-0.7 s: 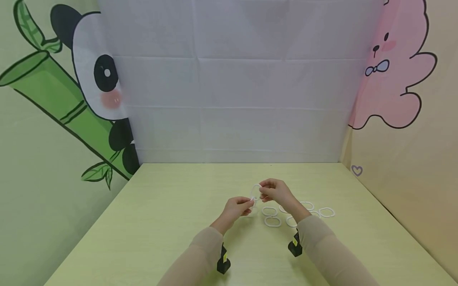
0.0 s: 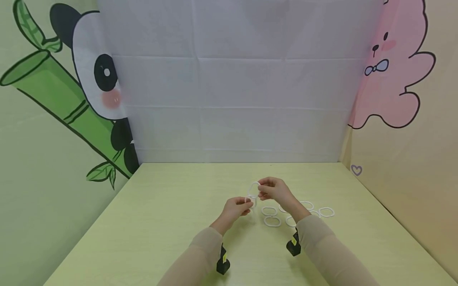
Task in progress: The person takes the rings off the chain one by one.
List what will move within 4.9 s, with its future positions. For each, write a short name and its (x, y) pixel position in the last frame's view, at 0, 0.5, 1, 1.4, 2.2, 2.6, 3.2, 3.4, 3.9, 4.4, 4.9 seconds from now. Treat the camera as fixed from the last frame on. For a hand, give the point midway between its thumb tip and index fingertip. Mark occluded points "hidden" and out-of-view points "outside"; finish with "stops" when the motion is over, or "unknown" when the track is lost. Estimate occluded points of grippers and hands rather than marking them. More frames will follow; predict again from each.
right hand: (251, 185) (255, 182) (257, 185) (256, 187) (251, 192) (248, 193) (249, 193) (250, 193) (252, 192) (252, 192) (258, 192)

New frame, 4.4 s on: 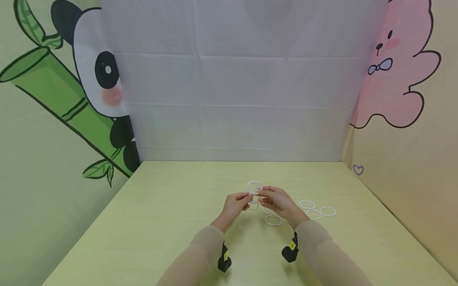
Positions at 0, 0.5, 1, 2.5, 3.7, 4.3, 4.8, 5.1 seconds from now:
white plastic ring: (255, 187) (261, 189) (270, 196) (288, 221) (290, 237) stops
right hand: (253, 191) (259, 191) (269, 195) (285, 217) (287, 230) (288, 231) (286, 227) (282, 221)

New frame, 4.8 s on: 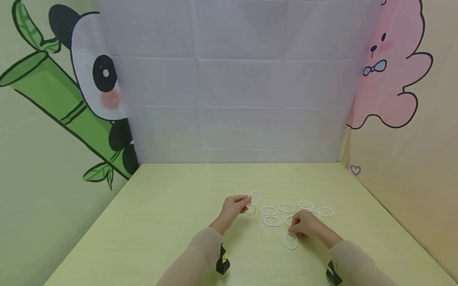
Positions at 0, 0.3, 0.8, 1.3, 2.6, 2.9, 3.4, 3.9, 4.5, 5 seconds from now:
white plastic ring: (254, 198) (254, 198) (255, 199) (260, 201) (261, 198) (262, 199) (262, 202) (264, 206) stops
right hand: (284, 230) (280, 223) (268, 209) (259, 199) (258, 193) (260, 194) (259, 197) (258, 200) stops

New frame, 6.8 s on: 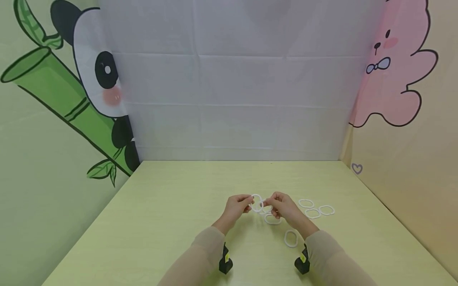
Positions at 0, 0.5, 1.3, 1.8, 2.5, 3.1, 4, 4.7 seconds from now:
white plastic ring: (266, 208) (267, 209) (270, 218) (271, 223) (271, 233) stops
white plastic ring: (256, 203) (257, 202) (253, 201) (253, 201) (253, 201) (253, 203) (251, 211) (252, 216)
left hand: (247, 197) (247, 196) (243, 195) (243, 196) (244, 196) (243, 197) (242, 204) (244, 209)
right hand: (261, 201) (261, 203) (266, 212) (266, 217) (264, 225) stops

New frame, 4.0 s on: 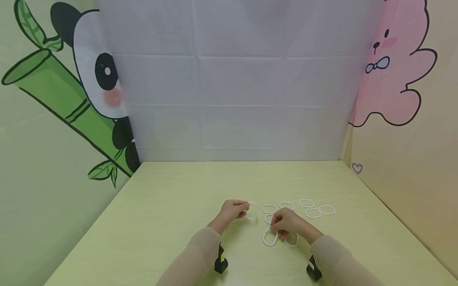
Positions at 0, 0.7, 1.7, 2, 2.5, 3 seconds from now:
white plastic ring: (252, 211) (252, 216) (247, 221) (248, 221) (249, 222) hidden
left hand: (243, 204) (244, 209) (238, 217) stops

